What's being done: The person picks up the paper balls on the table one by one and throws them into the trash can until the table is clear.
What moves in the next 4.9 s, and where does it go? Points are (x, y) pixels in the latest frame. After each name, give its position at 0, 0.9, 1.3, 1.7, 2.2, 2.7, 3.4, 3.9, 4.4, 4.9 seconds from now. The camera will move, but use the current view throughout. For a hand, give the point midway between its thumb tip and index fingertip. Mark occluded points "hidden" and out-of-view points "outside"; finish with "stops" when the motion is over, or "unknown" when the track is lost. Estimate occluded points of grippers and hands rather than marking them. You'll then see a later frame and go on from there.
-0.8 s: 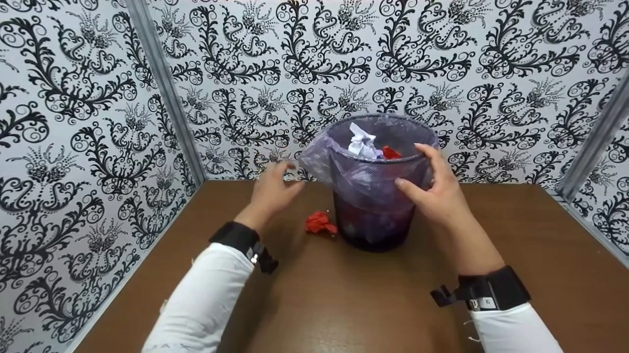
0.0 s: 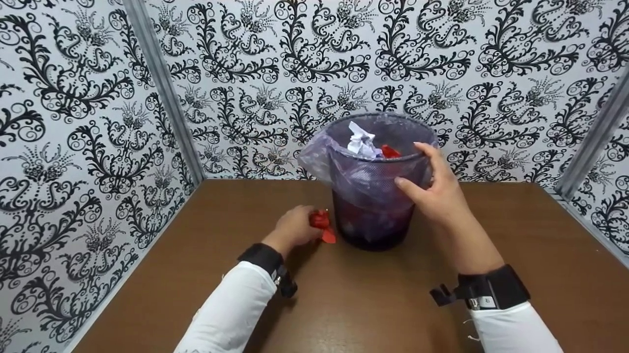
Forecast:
crumpled red paper ball: (321, 225) (316, 229) (291, 207) (273, 171) (317, 126) (367, 135) hidden hidden hidden hidden
left hand: (323, 226) (311, 231) (292, 214) (277, 178) (321, 135) (366, 142) (380, 131) (363, 133) (349, 160) (347, 161)

